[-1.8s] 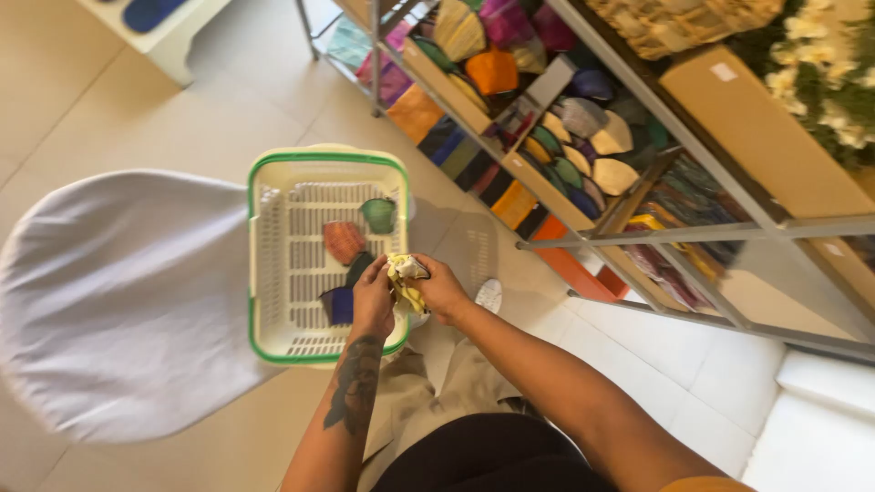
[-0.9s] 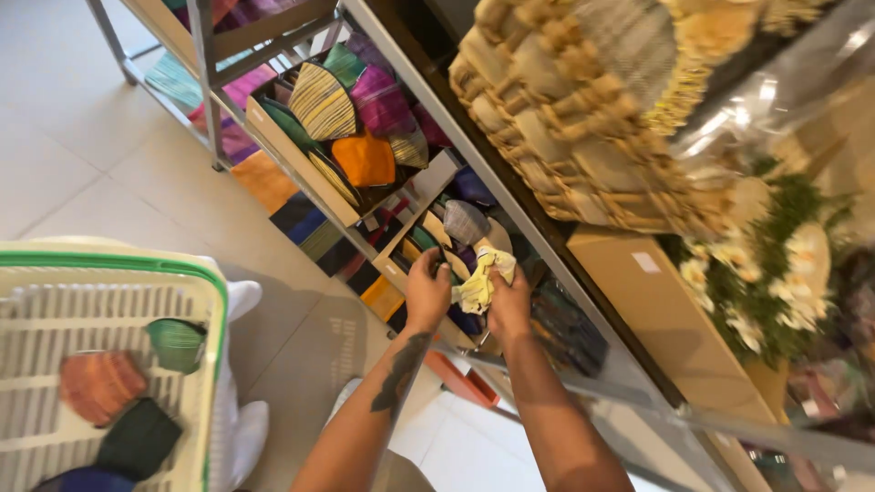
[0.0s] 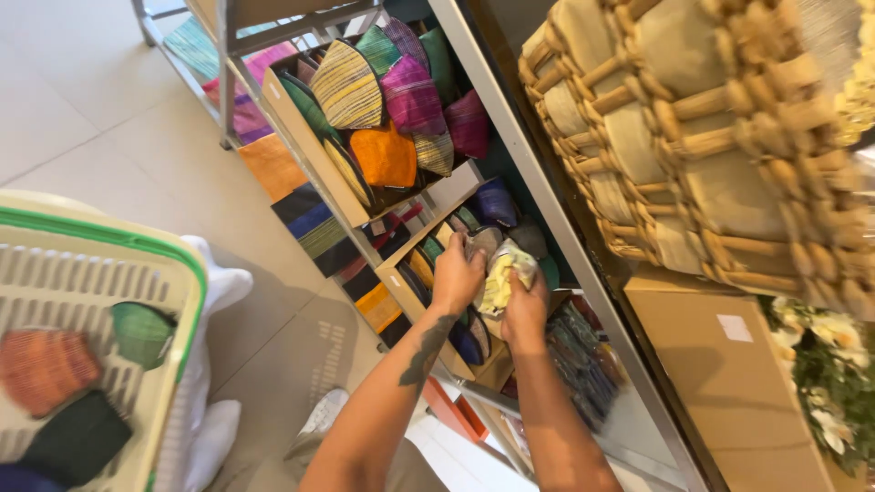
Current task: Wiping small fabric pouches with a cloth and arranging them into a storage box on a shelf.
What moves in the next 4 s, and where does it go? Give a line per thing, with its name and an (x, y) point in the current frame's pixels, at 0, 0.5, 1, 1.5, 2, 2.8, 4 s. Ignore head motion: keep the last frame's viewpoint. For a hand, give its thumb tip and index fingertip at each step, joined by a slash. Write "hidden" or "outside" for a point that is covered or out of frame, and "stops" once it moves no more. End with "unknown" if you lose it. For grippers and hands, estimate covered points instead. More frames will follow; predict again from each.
yellow striped cloth: (505, 276) (412, 317) (138, 426) (18, 471) outside outside outside
gray woven pouch: (483, 243) (344, 341) outside outside outside outside outside
left hand: (481, 249)/(467, 235) (374, 330)/(373, 317) (176, 418)/(167, 364) outside/(45, 366) outside outside outside
right hand: (512, 269)/(518, 257) (432, 352)/(419, 297) (166, 477)/(89, 436) outside/(38, 425) outside outside outside

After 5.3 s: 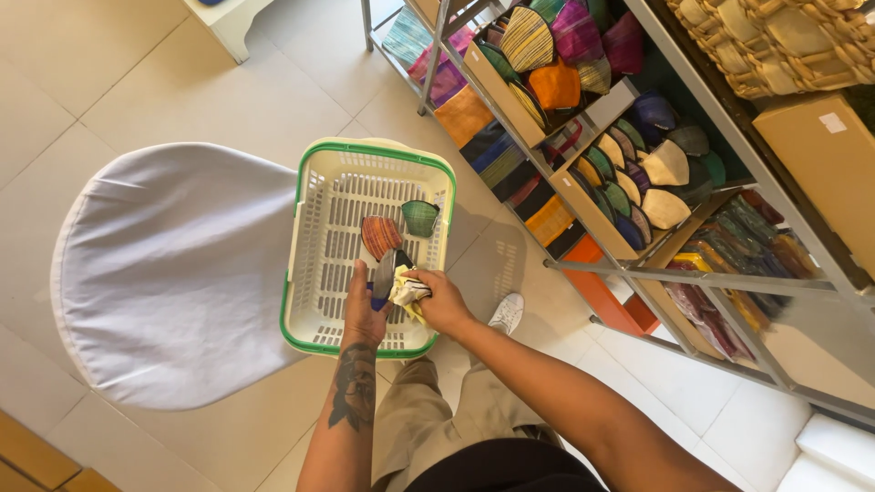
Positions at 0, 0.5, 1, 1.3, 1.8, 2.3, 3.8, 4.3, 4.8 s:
yellow striped cloth: (407, 290) (398, 292) (462, 267) (525, 243) (621, 217) (616, 221) (477, 245) (457, 232) (433, 258)
gray woven pouch: (384, 275) (399, 247) (390, 253) stops
beige woven pouch: (666, 164) (666, 164) (666, 164) (666, 164) (666, 164) (628, 179) (451, 274) (426, 309) (394, 327)
left hand: (356, 265)/(369, 262) (372, 253)/(386, 247) (450, 259)/(448, 242) (519, 239)/(514, 225) (629, 211)/(622, 201) (617, 201)/(606, 189) (435, 246)/(443, 232) (421, 287)/(411, 250) (405, 293)/(396, 256)
right hand: (416, 299)/(405, 274) (386, 296)/(386, 274) (453, 263)/(447, 252) (526, 240)/(518, 232) (635, 198)/(631, 205) (625, 197)/(641, 197) (463, 282)/(463, 252) (445, 255)/(440, 231) (433, 284)/(423, 259)

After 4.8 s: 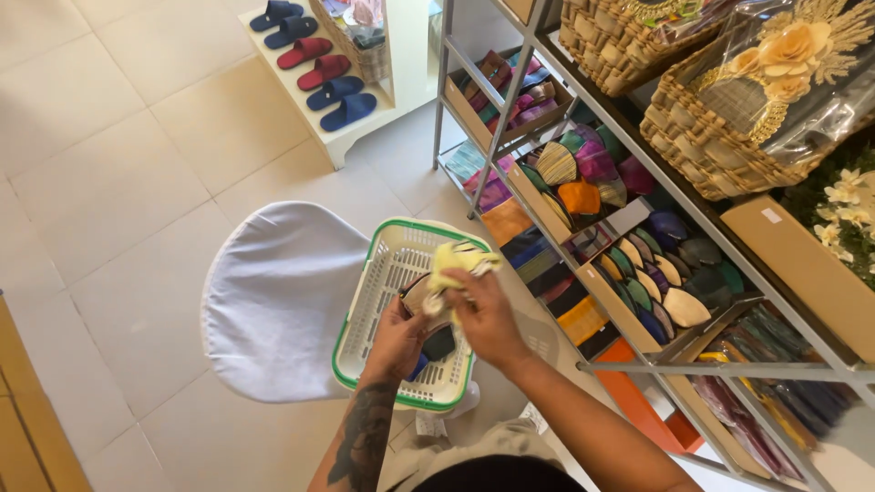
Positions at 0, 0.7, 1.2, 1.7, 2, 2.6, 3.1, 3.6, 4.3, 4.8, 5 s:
yellow striped cloth: (458, 271) (437, 293) (436, 280) (443, 269) (413, 278) (415, 279) (405, 284) (433, 324) (469, 345) (528, 353) (545, 361)
beige woven pouch: (422, 301) (401, 301) (388, 293) (386, 294) (388, 307) (404, 323) (373, 291) (410, 323) (383, 318) stops
left hand: (432, 310)/(429, 282) (377, 279)/(412, 261) (349, 278)/(398, 259) (341, 274)/(399, 259) (360, 281)/(405, 264) (372, 285)/(416, 273) (349, 273)/(400, 262) (389, 293)/(415, 292) (452, 313)/(461, 314) (521, 322)/(523, 318) (546, 327)/(546, 321)
right hand: (455, 291)/(451, 270) (424, 318)/(426, 292) (419, 307)/(414, 285) (425, 291)/(422, 267) (401, 300)/(397, 274) (405, 297)/(402, 272) (397, 310)/(393, 283) (429, 313)/(424, 299) (465, 327)/(460, 320) (529, 329)/(521, 324) (553, 332)/(544, 331)

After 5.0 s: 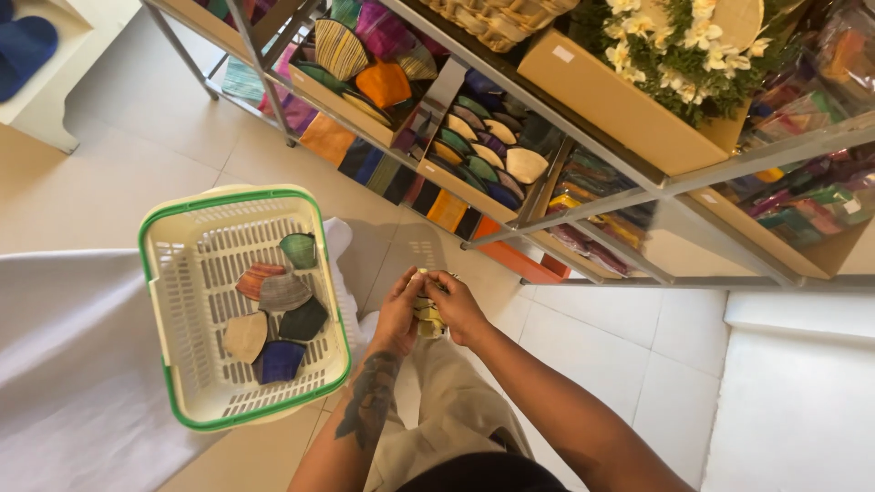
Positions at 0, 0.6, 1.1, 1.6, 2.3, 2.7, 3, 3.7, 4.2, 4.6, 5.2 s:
yellow striped cloth: (429, 312) (478, 252) (507, 211) (511, 206) (483, 267) (417, 287) (396, 263) (353, 255) (388, 256) (390, 292) (370, 284)
beige woven pouch: (526, 164) (526, 164) (526, 164) (515, 176) (461, 227) (390, 286) (359, 296) (327, 292) (340, 267) (365, 275) (346, 281)
left hand: (416, 278)/(418, 267) (472, 228)/(467, 219) (498, 197)/(491, 190) (486, 198)/(479, 192) (449, 240)/(451, 230) (401, 295)/(402, 281) (366, 298)/(368, 283) (357, 285)/(359, 271) (339, 273)/(341, 260) (353, 276)/(362, 253) (319, 264)/(362, 247)
right hand: (426, 280)/(418, 281) (481, 216)/(472, 223) (516, 190)/(529, 181) (524, 188)/(527, 181) (479, 236)/(476, 231) (433, 258)/(426, 260) (388, 288)/(379, 275) (344, 288)/(335, 267) (375, 294)/(364, 274) (396, 285)/(390, 267) (361, 323)/(353, 303)

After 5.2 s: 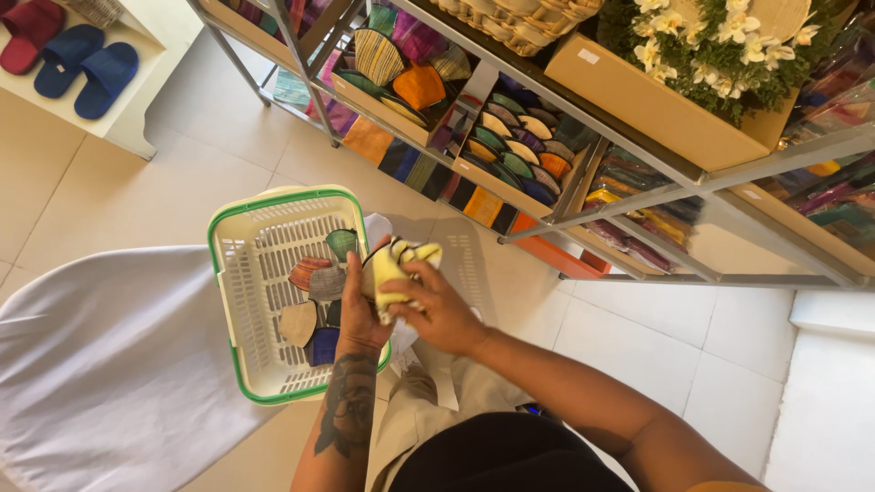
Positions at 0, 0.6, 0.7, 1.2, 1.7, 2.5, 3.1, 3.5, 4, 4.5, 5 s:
yellow striped cloth: (398, 273) (412, 240) (394, 256) (396, 314) (381, 322) (443, 295) (519, 207) (523, 173) (522, 167) (523, 161) (521, 232)
beige woven pouch: (373, 271) (388, 288) (372, 284) (369, 297) (342, 316) (332, 321) stops
navy blue woven pouch: (511, 87) (511, 87) (511, 87) (511, 87) (511, 87) (511, 87) (511, 87) (511, 87) (511, 87) (495, 108) (470, 151)
left hand: (348, 255)/(390, 237) (350, 262)/(395, 249) (342, 258)/(388, 248) (352, 290)/(365, 273) (327, 327)/(327, 321) (423, 266)/(430, 258) (505, 180)/(507, 171) (510, 164)/(506, 154) (508, 147)/(500, 137) (500, 147)/(494, 138) (486, 164)/(484, 159)
right hand: (390, 313)/(382, 293) (399, 264)/(395, 244) (386, 285)/(381, 264) (385, 301)/(381, 291) (372, 302)/(368, 299) (430, 280)/(428, 271) (513, 176)/(510, 182) (520, 158)/(525, 136) (511, 149)/(503, 127) (521, 144)/(515, 116) (518, 210)/(491, 187)

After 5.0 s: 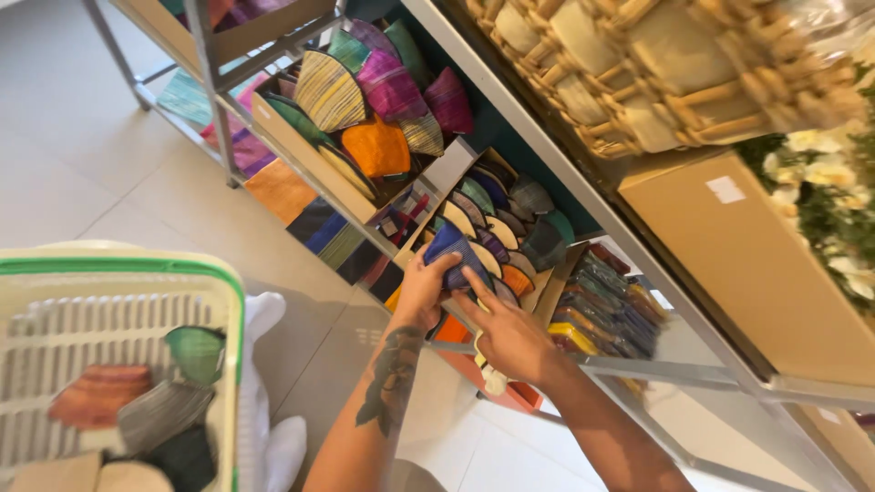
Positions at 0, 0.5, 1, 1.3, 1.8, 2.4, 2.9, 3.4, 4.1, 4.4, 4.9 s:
yellow striped cloth: (489, 369) (394, 362) (226, 449) (256, 430) (140, 488) outside outside outside outside (179, 474) (213, 452)
navy blue woven pouch: (453, 254) (334, 345) hidden hidden hidden hidden hidden hidden hidden hidden outside
left hand: (456, 253)/(452, 243) (394, 378)/(386, 340) (205, 424)/(195, 368) (134, 463)/(172, 376) outside/(119, 450) outside/(110, 440) outside/(64, 418) (33, 478)/(65, 428) (88, 471)/(108, 417) outside/(0, 431) (74, 452)/(76, 424)
right hand: (490, 332)/(458, 290) (356, 410)/(359, 367) outside/(173, 476) (260, 413)/(257, 374) outside/(101, 459) outside outside outside outside outside/(144, 476) outside/(180, 451)

